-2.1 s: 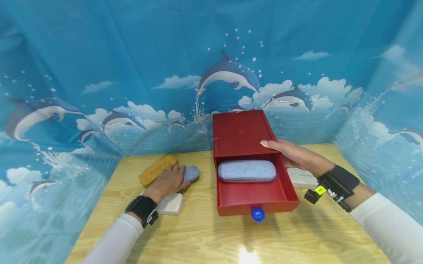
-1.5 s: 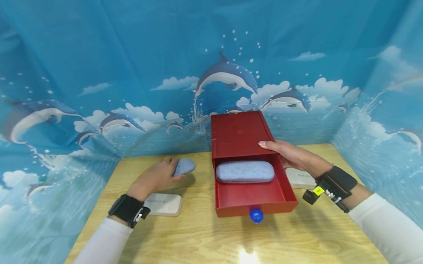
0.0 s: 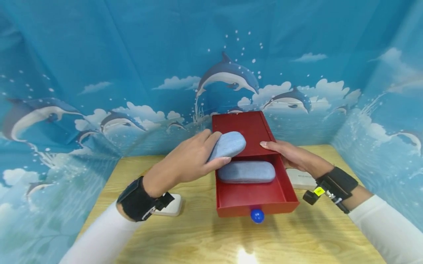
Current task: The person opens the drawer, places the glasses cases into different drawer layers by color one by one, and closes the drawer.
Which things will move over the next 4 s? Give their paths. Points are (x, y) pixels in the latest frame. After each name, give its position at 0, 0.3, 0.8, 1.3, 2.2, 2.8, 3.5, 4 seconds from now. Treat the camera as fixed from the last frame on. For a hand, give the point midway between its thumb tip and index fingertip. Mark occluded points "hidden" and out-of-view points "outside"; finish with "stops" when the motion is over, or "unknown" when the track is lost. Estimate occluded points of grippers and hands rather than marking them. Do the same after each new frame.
light blue glasses case: (220, 148) (238, 149) (262, 167) (268, 185) (264, 193) (266, 193) (265, 193) (249, 181)
left hand: (224, 148) (241, 152) (265, 170) (265, 192) (260, 200) (260, 201) (260, 201) (281, 201)

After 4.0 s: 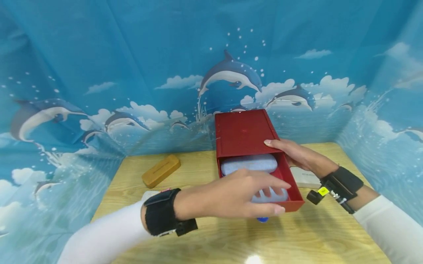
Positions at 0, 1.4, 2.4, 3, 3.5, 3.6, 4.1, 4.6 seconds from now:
red drawer with blue knob: (280, 186) (258, 191) (255, 183) (256, 185) (255, 185) (255, 185) (254, 178) (252, 168)
left hand: (284, 200) (272, 220) (267, 207) (268, 209) (268, 210) (267, 209) (264, 194) (259, 181)

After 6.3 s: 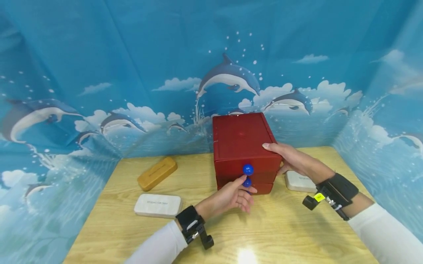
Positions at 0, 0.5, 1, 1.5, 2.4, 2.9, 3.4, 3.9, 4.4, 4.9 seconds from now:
red drawer with blue knob: (249, 180) (249, 180) (248, 183) (248, 186) (249, 195) (250, 197) (250, 198) (252, 201) stops
left hand: (251, 186) (254, 184) (255, 188) (257, 199) (259, 217) (260, 223) (260, 226) (262, 234) (262, 238) (260, 240)

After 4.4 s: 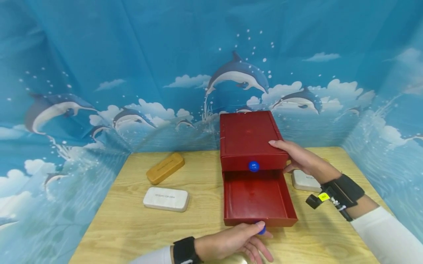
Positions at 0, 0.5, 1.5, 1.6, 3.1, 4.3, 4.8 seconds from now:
white glasses case: (166, 199) (166, 199) (166, 199) (166, 199) (172, 197) (202, 190) (233, 190)
left hand: (267, 234) (265, 235) (208, 219) (198, 209) (181, 200) (211, 191) (240, 191)

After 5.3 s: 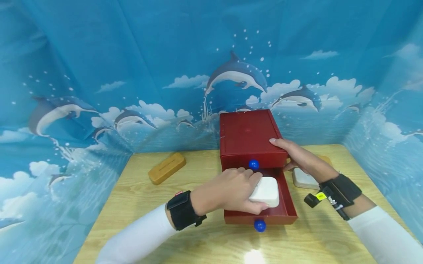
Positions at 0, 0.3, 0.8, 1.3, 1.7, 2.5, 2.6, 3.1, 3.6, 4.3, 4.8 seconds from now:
white glasses case: (258, 192) (264, 193) (266, 192) (262, 184) (258, 181) (253, 178) (253, 179) (245, 180) stops
left hand: (261, 194) (268, 193) (269, 193) (265, 187) (265, 185) (261, 180) (263, 182) (267, 181) (229, 129) (231, 137) (231, 137)
right hand: (269, 142) (269, 142) (269, 142) (269, 142) (270, 142) (270, 142) (270, 142) (269, 142) (269, 142) (269, 140) (279, 144)

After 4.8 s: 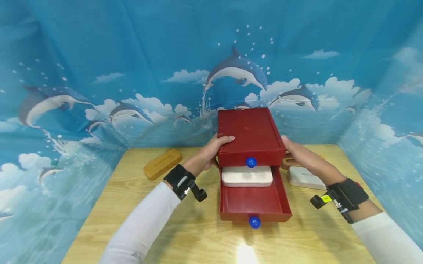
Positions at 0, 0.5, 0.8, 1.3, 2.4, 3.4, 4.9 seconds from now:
white glasses case: (308, 178) (308, 178) (309, 178) (308, 177) (305, 176) (312, 172) (257, 184)
right hand: (277, 143) (292, 167) (296, 175) (299, 178) (299, 178) (308, 176) (252, 186)

